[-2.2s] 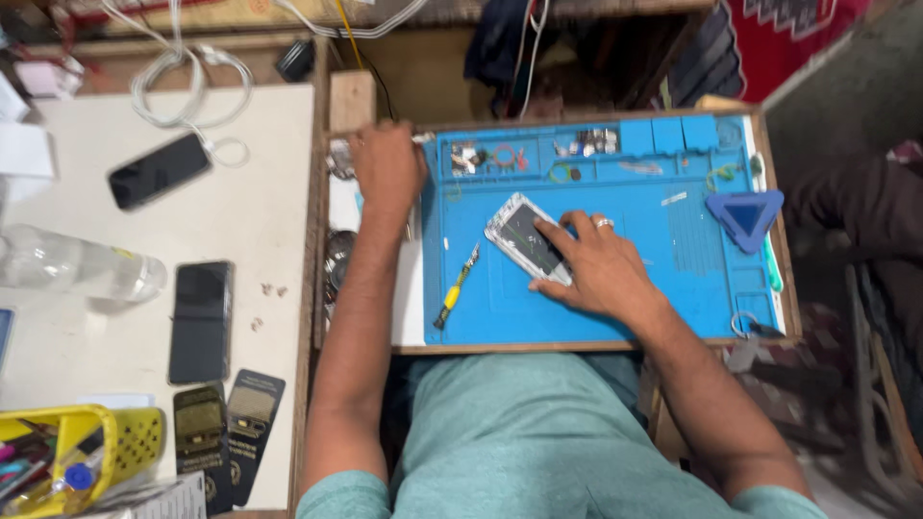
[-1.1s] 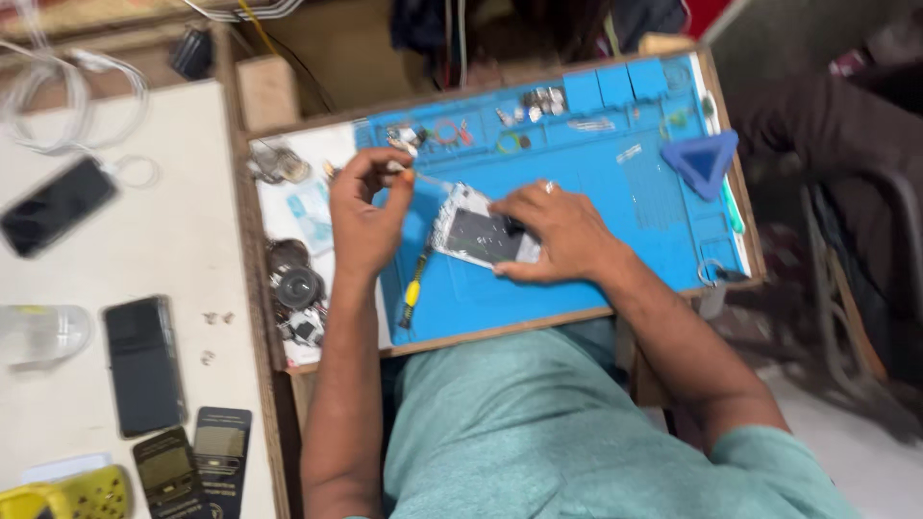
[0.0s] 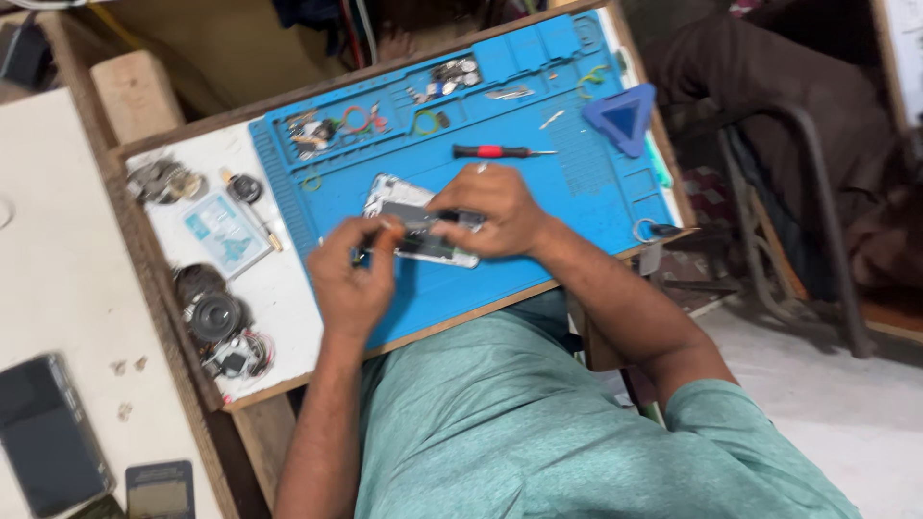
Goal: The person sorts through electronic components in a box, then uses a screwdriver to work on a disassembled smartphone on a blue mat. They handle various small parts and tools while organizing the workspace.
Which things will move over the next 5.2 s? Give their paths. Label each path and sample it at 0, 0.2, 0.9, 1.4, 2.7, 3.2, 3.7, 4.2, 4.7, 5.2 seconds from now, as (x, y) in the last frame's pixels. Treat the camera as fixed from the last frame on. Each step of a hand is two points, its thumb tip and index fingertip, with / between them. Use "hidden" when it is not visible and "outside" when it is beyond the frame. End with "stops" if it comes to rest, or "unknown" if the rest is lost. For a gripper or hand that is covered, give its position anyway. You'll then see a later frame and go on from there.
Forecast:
yellow and black screwdriver: (351, 293) (351, 293) (351, 293) hidden (309, 245) (299, 268) stops
thin wooden-handled brush: (397, 231) (240, 165) (250, 122) (225, 149) stops
small scalpel blade: (508, 94) (508, 94) (508, 94) (491, 90) (512, 89) (510, 93) (518, 79) (515, 103) (511, 187) (512, 198)
thin green wire: hidden (412, 257) (412, 257) (412, 257) (412, 257) (412, 257) (412, 257) (412, 257) (412, 257) (478, 253)
left hand: (380, 221)/(378, 219) (214, 148)/(207, 165) (255, 135)/(236, 118) (443, 261)/(423, 224) (316, 265)/(309, 249) (404, 242)/(365, 207) (443, 272)/(395, 214) (438, 274)/(411, 239) (418, 266)/(429, 240) (433, 261)/(439, 242)
right hand: (439, 227)/(438, 205) (492, 139)/(488, 123) (529, 102)/(527, 87) (513, 94)/(506, 76) (527, 95)/(518, 83) (512, 93)/(517, 88) (525, 74)/(524, 68) (523, 109)/(513, 103) (525, 199)/(516, 183) (468, 281)/(469, 224)

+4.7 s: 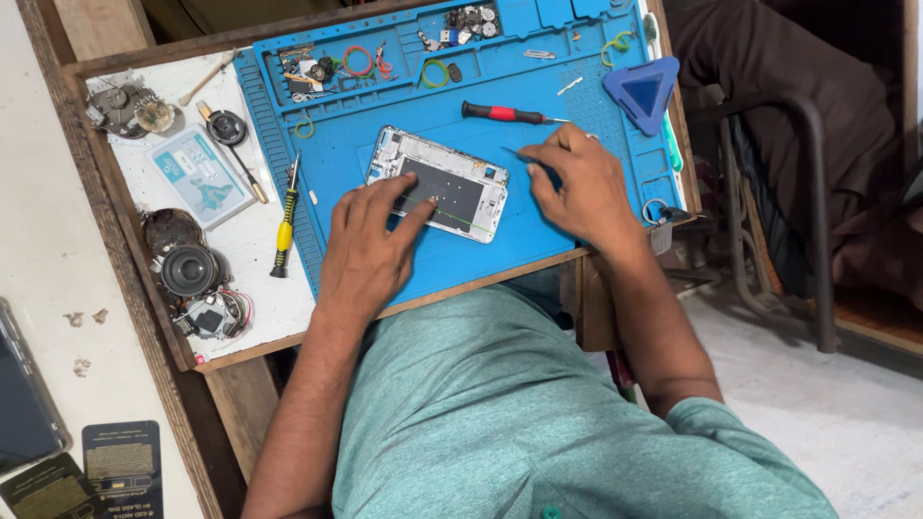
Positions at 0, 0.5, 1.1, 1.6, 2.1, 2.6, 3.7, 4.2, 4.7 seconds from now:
white phone frame with black panel: (440, 187) (437, 189) (463, 158) (468, 133) (470, 138) (470, 138) (441, 158) (423, 175) (394, 172)
thin green wire: (456, 218) (506, 216) (453, 253) (461, 260) (513, 259) (522, 238) (672, 39) hidden hidden
left hand: (412, 230)/(427, 203) (429, 225)/(437, 206) (434, 240)/(420, 233) (449, 240)/(438, 227) (448, 246)/(458, 227) (446, 187)/(412, 127) (413, 143)/(391, 96) (389, 159)/(377, 124) (350, 155)/(333, 129)
right hand: (530, 168)/(523, 150) (464, 250)/(471, 189) (496, 210)/(510, 168) (482, 220)/(488, 191) (462, 247)/(457, 227) (469, 270)/(471, 260) (611, 100)/(631, 65) unknown

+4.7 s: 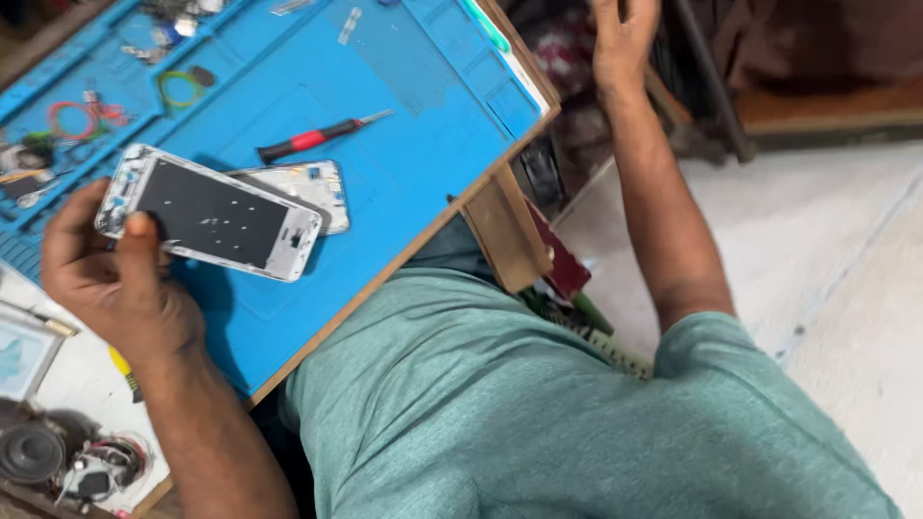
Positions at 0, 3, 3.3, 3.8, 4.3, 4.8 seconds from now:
white phone frame with black panel: (211, 213) outside (82, 299) (212, 224) (263, 179) (272, 177)
bunch of keys with ring and tag: hidden (511, 219) (481, 186) (572, 33) outside (458, 6)
left hand: (144, 222)/(109, 202) outside outside (124, 225)/(91, 225) (203, 178)/(126, 155) (226, 170)/(159, 141)
right hand: outside (493, 213)/(499, 220) (465, 186)/(469, 187) (563, 70)/(564, 53) (545, 40)/(548, 20) (480, 36)/(517, 39)

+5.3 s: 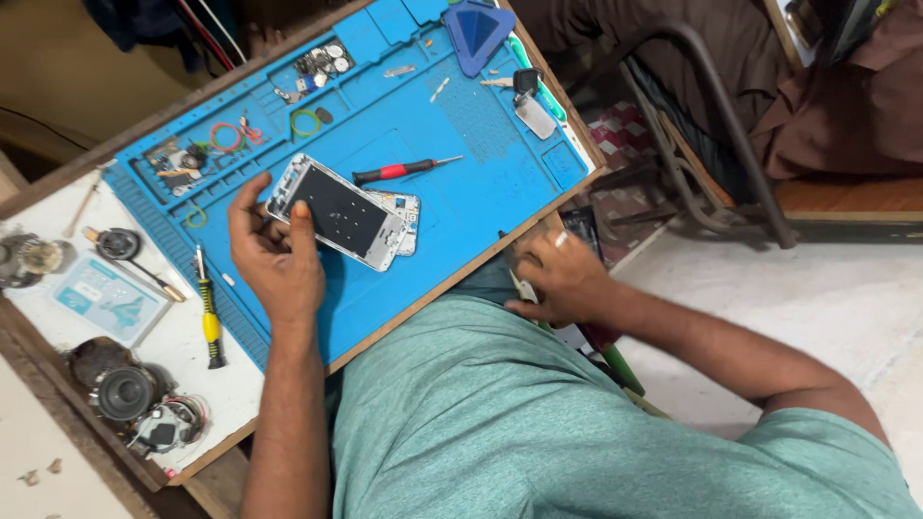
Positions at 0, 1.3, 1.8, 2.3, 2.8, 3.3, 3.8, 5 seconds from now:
white phone frame with black panel: (337, 212) (341, 208) (344, 202) (345, 192) (345, 193) (343, 191) (343, 191) (338, 205)
left hand: (303, 204)/(267, 180) (308, 199)/(282, 177) (314, 190)/(287, 167) (315, 181)/(291, 155) (317, 181)/(290, 154) (318, 182)/(287, 150) (316, 184)/(286, 153) (312, 199)/(279, 172)
right hand: (516, 293)/(535, 265) (564, 125)/(545, 75) (550, 93)/(544, 66) (542, 62)/(535, 52) (545, 79)/(532, 40) (536, 65)/(515, 37) (533, 59)/(505, 32) outside

